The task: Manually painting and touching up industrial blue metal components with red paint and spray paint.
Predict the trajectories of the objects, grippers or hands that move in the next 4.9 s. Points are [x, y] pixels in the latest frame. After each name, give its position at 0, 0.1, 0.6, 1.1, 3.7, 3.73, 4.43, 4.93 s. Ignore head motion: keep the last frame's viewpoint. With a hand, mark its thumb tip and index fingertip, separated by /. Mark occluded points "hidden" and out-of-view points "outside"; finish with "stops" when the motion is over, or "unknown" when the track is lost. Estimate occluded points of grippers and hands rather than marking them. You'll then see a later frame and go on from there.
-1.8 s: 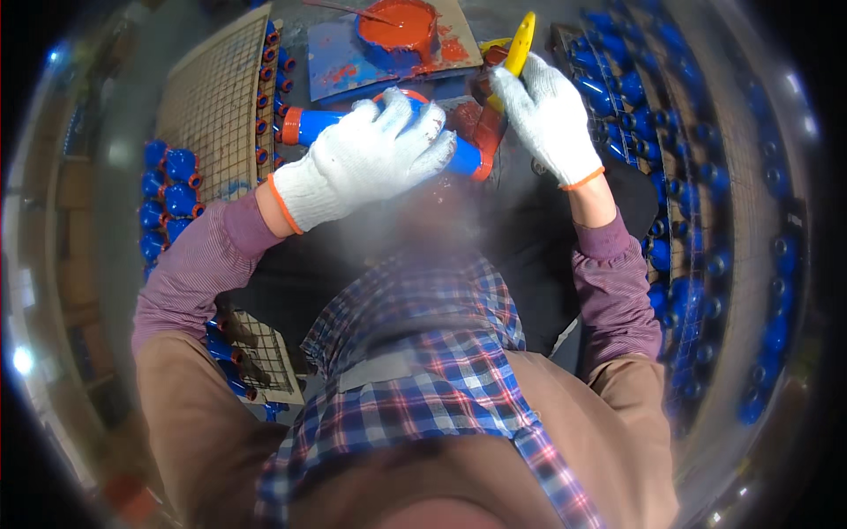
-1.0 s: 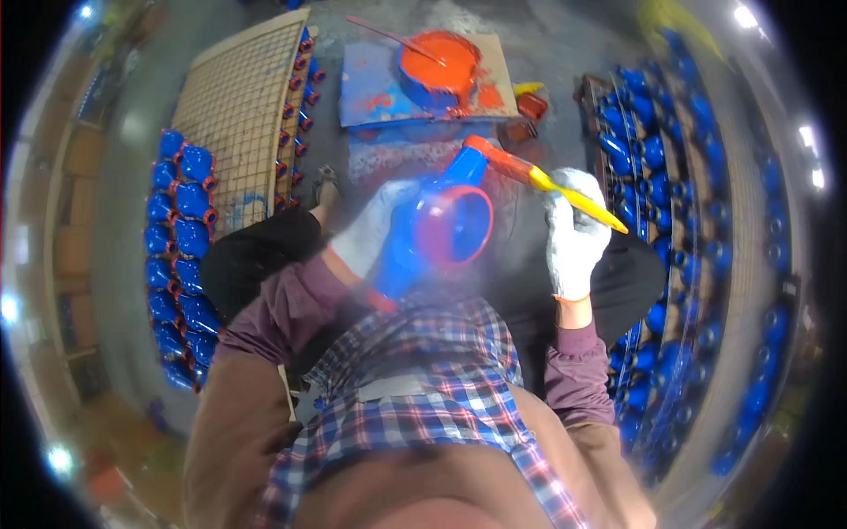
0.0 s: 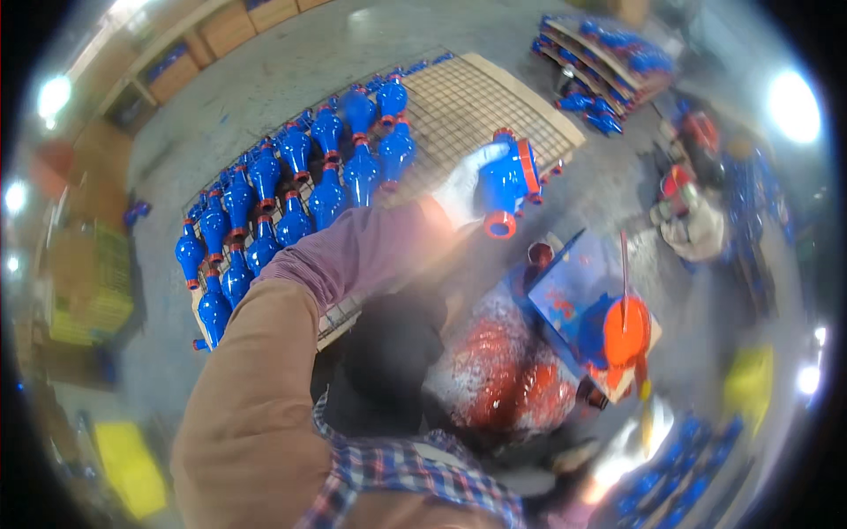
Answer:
yellow-handled paintbrush: [644, 397] [645, 395] [645, 390] [651, 380] [587, 472] [584, 474] [522, 459] [526, 439]
blue metal valve body: [506, 181] [489, 167] [443, 98] hidden [442, 129] stops
blue metal valve body: hidden hidden hidden hidden [520, 424] [519, 424] [536, 424] [538, 401]
left hand: [502, 143]/[517, 156] [501, 145]/[499, 147] [451, 117]/[430, 87] [477, 236]/[479, 197] [528, 391]/[548, 427] [527, 392]/[546, 428] [539, 390]/[560, 432] [535, 382]/[557, 407]
right hand: [640, 408]/[651, 400] [643, 399]/[655, 392] [629, 379]/[646, 372] [642, 383]/[656, 360] [603, 499]/[597, 466] [601, 499]/[596, 467] [532, 495]/[544, 493] [479, 527]/outside

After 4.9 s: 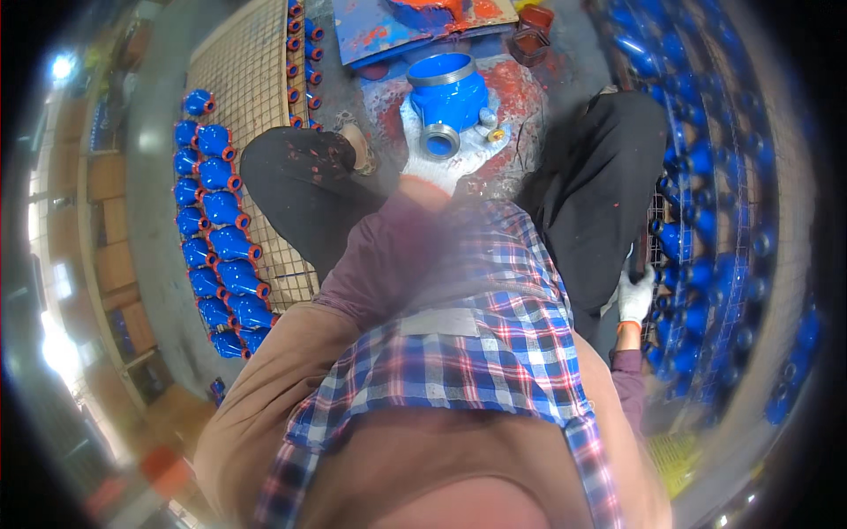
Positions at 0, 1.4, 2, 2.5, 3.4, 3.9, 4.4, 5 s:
yellow-handled paintbrush: [495, 135] [465, 168] hidden hidden [451, 136] [474, 121] [552, 67] outside
blue metal valve body: [446, 99] [429, 113] [435, 118] [432, 117] [395, 105] [406, 95] [389, 91] [373, 126]
silver spray paint can: hidden [579, 194] [502, 181] [497, 188] [628, 249] hidden hidden hidden
left hand: [413, 92]/[470, 82] [410, 98]/[451, 88] [392, 98]/[439, 92] [424, 108]/[448, 98] [355, 89]/[424, 74] [363, 95]/[426, 68] [317, 78]/[399, 63] [334, 115]/[359, 106]
right hand: [626, 268]/[649, 261] [576, 203]/[639, 117] [477, 167]/[470, 84] [483, 170]/[472, 102] [614, 241]/[637, 236] [520, 146]/[526, 115] [546, 67]/[550, 52] outside

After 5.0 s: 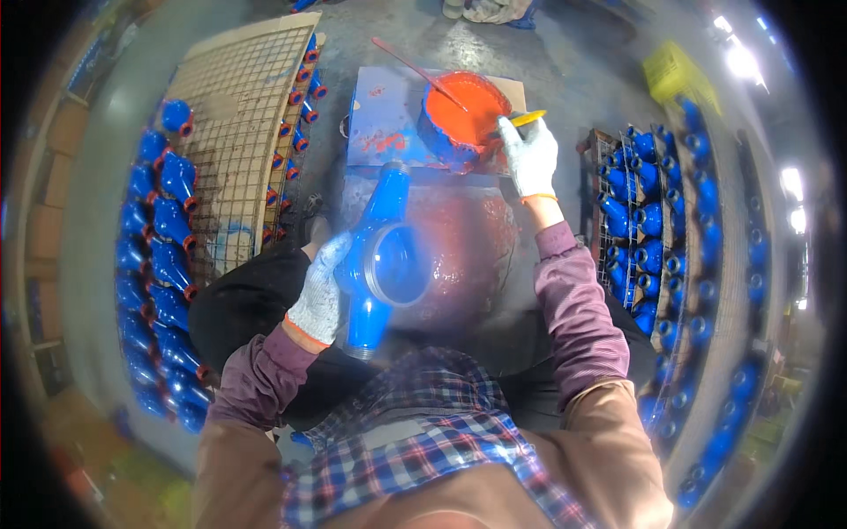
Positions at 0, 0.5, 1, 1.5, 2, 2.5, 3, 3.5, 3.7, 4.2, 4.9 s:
yellow-handled paintbrush: [513, 124] [571, 197] [559, 224] [561, 298] [546, 263] [580, 271] [596, 228] [512, 113] [508, 118] [570, 188] [608, 264]
blue metal valve body: [380, 262] [415, 266] [454, 278] [440, 294] [442, 302] [469, 258] [434, 240] [385, 240] [394, 243] [459, 286] [492, 300]
left hand: [342, 237]/[368, 233] [419, 301]/[411, 244] [433, 292]/[486, 258] [443, 318]/[442, 265] [425, 278]/[475, 285] [390, 234]/[486, 239] [387, 190]/[460, 212] [334, 206]/[389, 214] [348, 215]/[381, 209] [450, 304]/[473, 268] [457, 315]/[503, 343]
right hand: [503, 120]/[520, 120] [585, 186]/[569, 189] [558, 220]/[552, 215] [553, 299]/[556, 287] [548, 277]/[553, 260] [581, 281]/[586, 263] [605, 229]/[602, 217] [501, 112]/[516, 114] [499, 116]/[514, 120] [583, 179]/[568, 187] [609, 260]/[606, 240]

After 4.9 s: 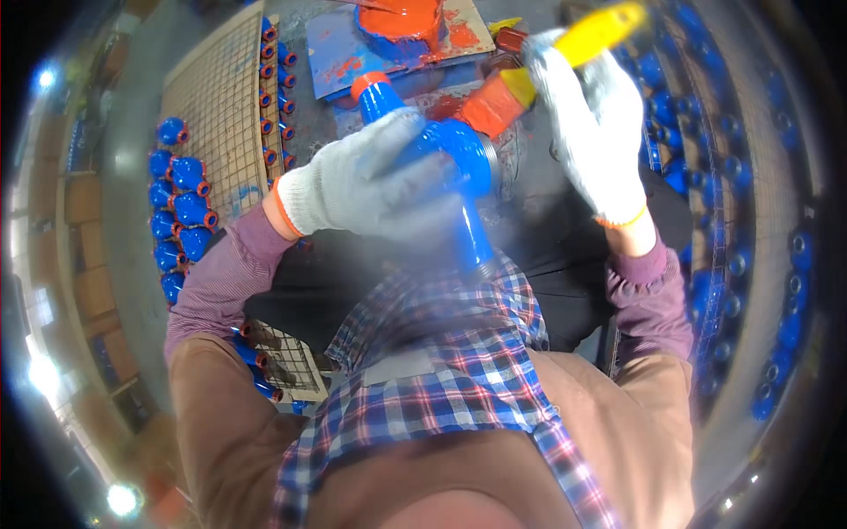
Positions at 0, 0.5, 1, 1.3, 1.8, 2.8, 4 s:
yellow-handled paintbrush: [545, 73] [520, 164] [555, 159] [510, 11] [482, 57] [509, 106] [597, 129]
blue metal valve body: [439, 161] [413, 139] [409, 127] [415, 134] [415, 150] [381, 159] [354, 93]
left hand: [416, 192]/[458, 203] [416, 130]/[401, 106] [362, 92]/[415, 91] [423, 165]/[409, 100] [410, 179]/[413, 111] [380, 131]/[437, 133] [287, 60]/[368, 47]
right hand: [536, 63]/[532, 49] [510, 181]/[513, 160] [551, 158]/[545, 141] outside [472, 56]/[482, 49] [516, 118]/[516, 97] [594, 135]/[607, 118]

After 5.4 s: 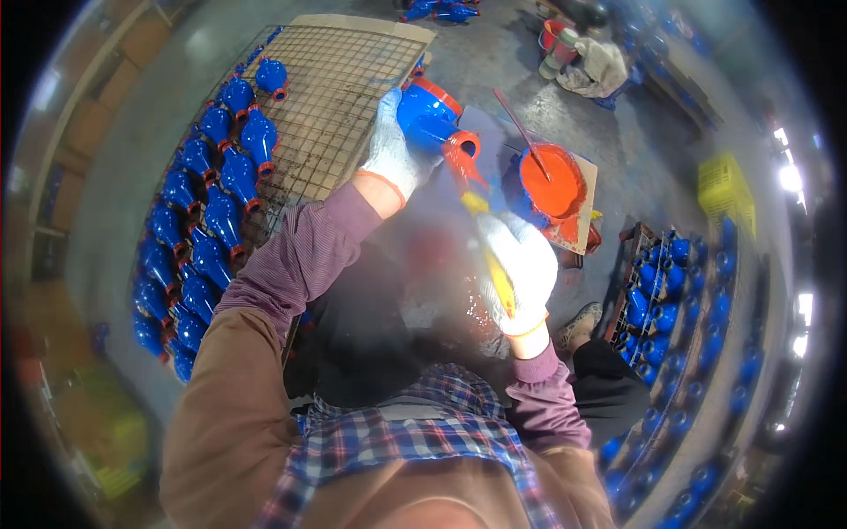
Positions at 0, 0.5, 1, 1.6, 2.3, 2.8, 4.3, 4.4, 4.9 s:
yellow-handled paintbrush: [482, 222] [549, 246] [532, 247] [716, 335] [739, 358] [739, 402] [511, 382] [502, 356] [476, 340]
blue metal valve body: [429, 119] [360, 123] [294, 128] hidden hidden hidden hidden hidden hidden
blue metal valve body: hidden hidden hidden hidden hidden [726, 387] [492, 326] [489, 313] [484, 295]
silver spray paint can: hidden hidden hidden [546, 439] [546, 439] [546, 439] [546, 439] [546, 439] [530, 426]
left hand: [390, 89]/[426, 93] [350, 99]/[359, 104] [316, 123]/[292, 114] [308, 163]/[285, 150] [258, 203]/[221, 199] [287, 146]/[281, 125] [491, 316]/[523, 313] [503, 339]/[512, 315] [489, 322]/[503, 296]
right hand: [476, 249]/[480, 221] [543, 260]/[553, 245] [521, 260]/[532, 246] [698, 340]/[691, 340] [727, 365]/[733, 366] [714, 404]/[719, 401] [511, 375]/[515, 366] [492, 373]/[492, 364] [527, 423]/[547, 433]

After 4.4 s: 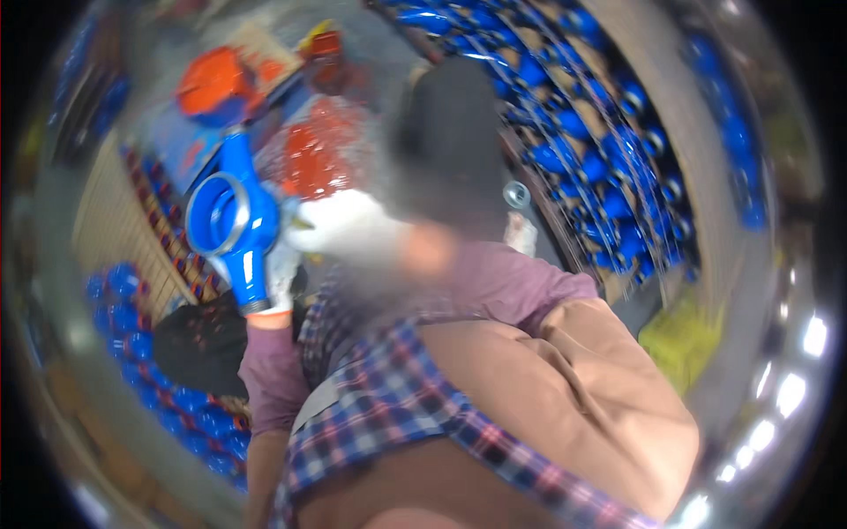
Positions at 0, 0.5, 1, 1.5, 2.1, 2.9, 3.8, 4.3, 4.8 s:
yellow-handled paintbrush: [296, 220] [282, 233] [295, 243] [302, 242] [309, 242] hidden [275, 205] [300, 190] [257, 43]
blue metal valve body: [236, 218] [226, 213] [238, 206] [242, 204] [258, 202] [248, 203] [222, 214] [231, 219] [205, 221]
silver spray paint can: [515, 197] [508, 197] [524, 138] [319, 227] [311, 222] [412, 188] hidden hidden hidden
left hand: [279, 210]/[259, 189] [263, 214]/[249, 187] [196, 221]/[247, 174] [215, 210]/[256, 165] [211, 206]/[238, 169] [210, 211]/[230, 187] [189, 233]/[220, 178] [181, 243]/[222, 179] [163, 231]/[185, 201]
right hand: [314, 238]/[298, 236] [499, 199]/[529, 185] [528, 137]/[551, 111] [317, 223]/[278, 141] [282, 229]/[238, 170] [400, 152]/[392, 61] [487, 137]/[494, 117] [301, 191]/[289, 183] [248, 47]/[261, 38]

